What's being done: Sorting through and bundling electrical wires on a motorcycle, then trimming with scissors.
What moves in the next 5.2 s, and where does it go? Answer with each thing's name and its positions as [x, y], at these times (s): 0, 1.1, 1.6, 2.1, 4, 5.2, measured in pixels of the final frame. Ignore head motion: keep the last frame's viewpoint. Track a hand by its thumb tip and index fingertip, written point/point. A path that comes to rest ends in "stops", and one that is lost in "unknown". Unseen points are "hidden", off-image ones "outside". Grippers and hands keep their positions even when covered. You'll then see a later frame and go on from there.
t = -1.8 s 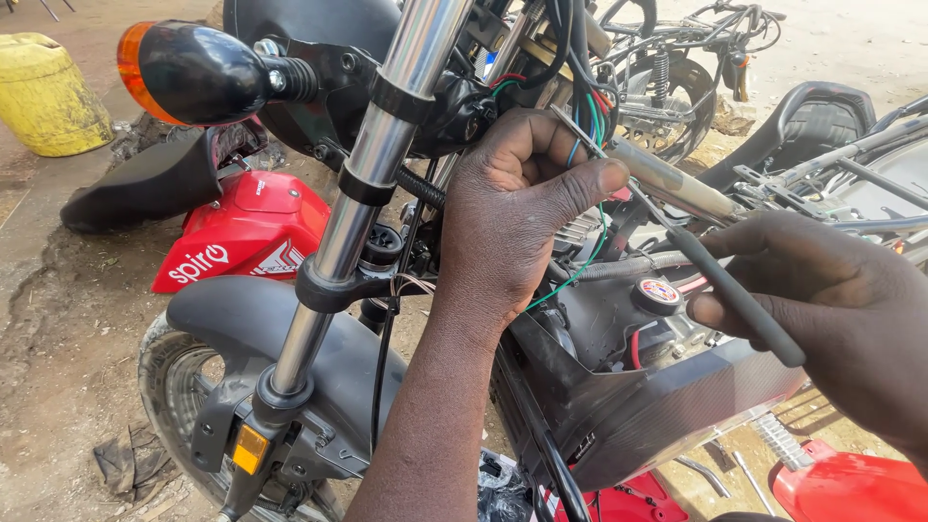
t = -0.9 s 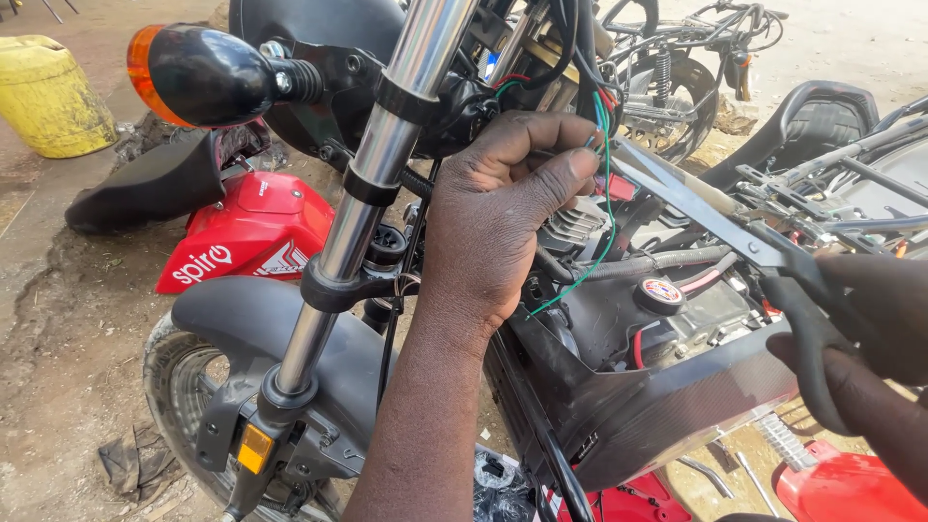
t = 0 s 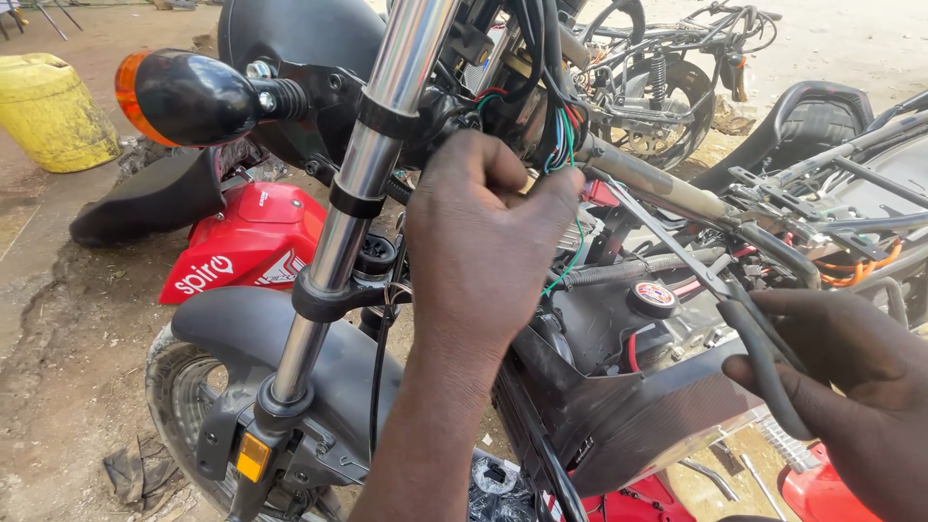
grey-handled scissors: [724, 293] [689, 281] [650, 254] [640, 249] [797, 338] [626, 227]
wire bundle with green wire: [566, 157] [551, 170] [551, 169] [550, 164] [580, 119] [579, 91]
left hand: [569, 175]/[512, 202] [538, 211]/[541, 197] [538, 213]/[544, 227] [536, 200]/[542, 206] [569, 123]/[615, 98] [564, 124]/[571, 119]
right hand: [735, 374]/[750, 303] [712, 360]/[718, 290] [691, 312]/[673, 257] [657, 315]/[652, 265] [846, 401]/[833, 340] [624, 304]/[642, 248]

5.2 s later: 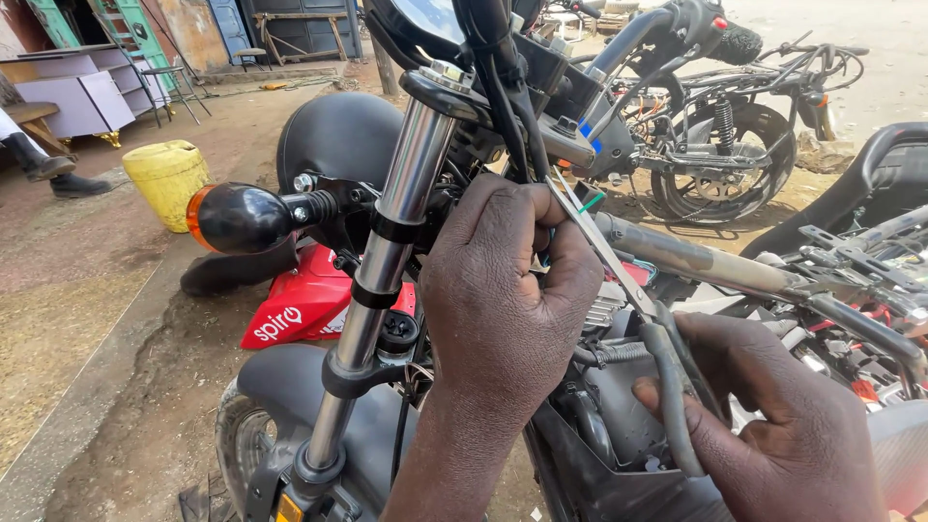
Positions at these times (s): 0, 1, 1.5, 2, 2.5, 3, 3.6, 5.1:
grey-handled scissors: [647, 310] [650, 315] [644, 312] [645, 316] [628, 324] [641, 321] [650, 328] [650, 324]
wire bundle with green wire: [563, 203] [567, 208] [568, 207] [570, 212] [572, 210] [575, 211] [560, 216] [562, 235]
left hand: [552, 230]/[555, 229] [561, 223]/[562, 213] [559, 223]/[564, 224] [553, 226]/[558, 230] [548, 225]/[564, 228] [561, 223]/[572, 240] [591, 261]/[567, 262] [587, 274]/[553, 284]
right hand: [646, 393]/[666, 333] [648, 393]/[661, 330] [676, 398]/[661, 321] [645, 390]/[657, 331] [623, 395]/[630, 336] [636, 391]/[647, 328] [651, 408]/[660, 340] [642, 401]/[664, 333]

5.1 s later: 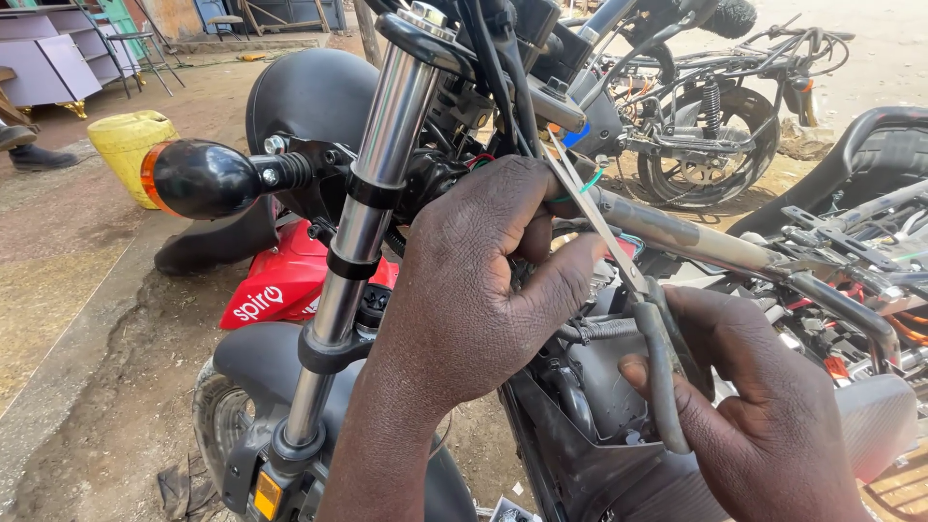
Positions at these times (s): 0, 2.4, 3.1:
wire bundle with green wire: [563, 191] [536, 176] [526, 176]
left hand: [587, 234]/[551, 244] [561, 174]/[542, 241] [555, 181]/[551, 237]
right hand: [634, 372]/[658, 304] [800, 505]/[805, 423] [559, 217]/[578, 225]

